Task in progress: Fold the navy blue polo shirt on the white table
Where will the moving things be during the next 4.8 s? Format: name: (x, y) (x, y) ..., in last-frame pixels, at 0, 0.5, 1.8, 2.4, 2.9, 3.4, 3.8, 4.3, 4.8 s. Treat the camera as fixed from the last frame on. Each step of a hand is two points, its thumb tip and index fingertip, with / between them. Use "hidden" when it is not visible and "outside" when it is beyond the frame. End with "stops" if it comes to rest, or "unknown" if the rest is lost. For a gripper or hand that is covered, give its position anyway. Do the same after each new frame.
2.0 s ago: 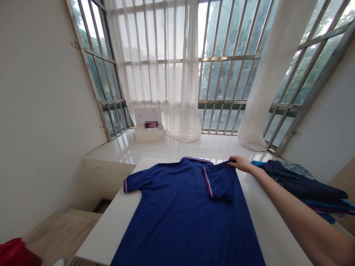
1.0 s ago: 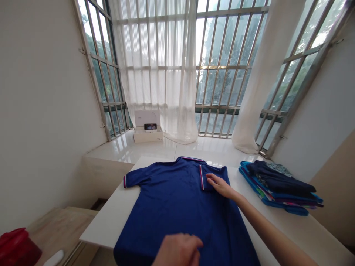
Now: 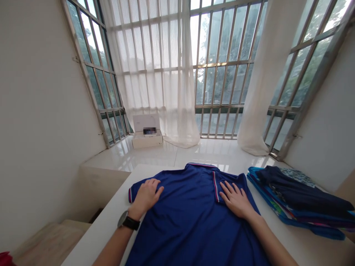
left hand: (165, 189)/(164, 184) (159, 181)/(159, 174) (144, 160)/(143, 163) (138, 174)/(134, 185) (141, 175)/(139, 181) (148, 183)/(149, 185) (146, 177)/(144, 169) (146, 185)/(141, 175) (144, 183)/(140, 185)

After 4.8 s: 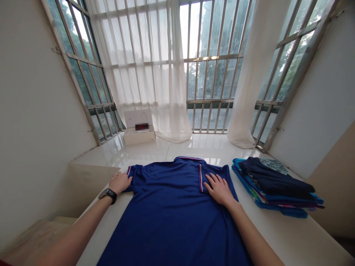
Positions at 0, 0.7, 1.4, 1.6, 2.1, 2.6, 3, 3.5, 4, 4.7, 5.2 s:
navy blue polo shirt: (175, 208) (176, 209) (176, 209) (176, 210) (178, 210) (179, 207) (180, 204) (182, 204) (183, 206) (187, 204) (187, 204)
left hand: (133, 178)/(128, 179) (135, 174)/(131, 168) (132, 178)/(129, 166) (130, 177)/(128, 164) (164, 170)/(163, 154) (168, 169)/(170, 166) (173, 168)/(171, 168) (174, 162)/(174, 161) (179, 190)/(175, 173) (176, 180)/(178, 172) (175, 182)/(176, 172)

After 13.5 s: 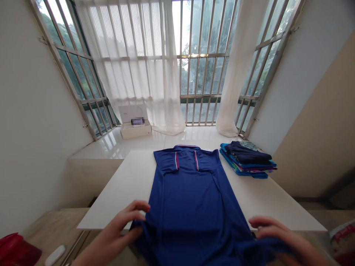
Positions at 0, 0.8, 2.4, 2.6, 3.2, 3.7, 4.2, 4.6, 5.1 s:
navy blue polo shirt: (191, 198) (191, 189) hidden (190, 205) (190, 196) (190, 193) (188, 180) (189, 178) (185, 181)
left hand: (143, 227)/(148, 224) (160, 175)/(159, 176) unknown

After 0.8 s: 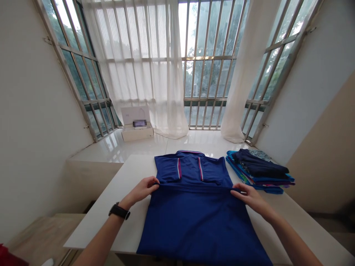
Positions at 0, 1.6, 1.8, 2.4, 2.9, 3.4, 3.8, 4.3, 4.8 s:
navy blue polo shirt: (195, 203) hidden (195, 227) (194, 211) (193, 208) (191, 191) (193, 189) (188, 193) (187, 197)

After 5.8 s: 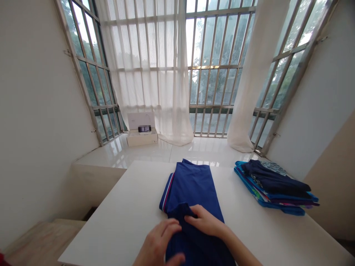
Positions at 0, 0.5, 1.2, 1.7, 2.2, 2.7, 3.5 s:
navy blue polo shirt: (193, 205) (196, 204) (198, 204) (195, 204) (177, 206) (172, 213) (187, 204)
right hand: (184, 219)/(185, 225) (193, 209)/(191, 211) (191, 221)/(184, 209) (200, 193)/(196, 191) (192, 214)/(192, 217) (201, 205)/(202, 210) (201, 254)/(190, 250)

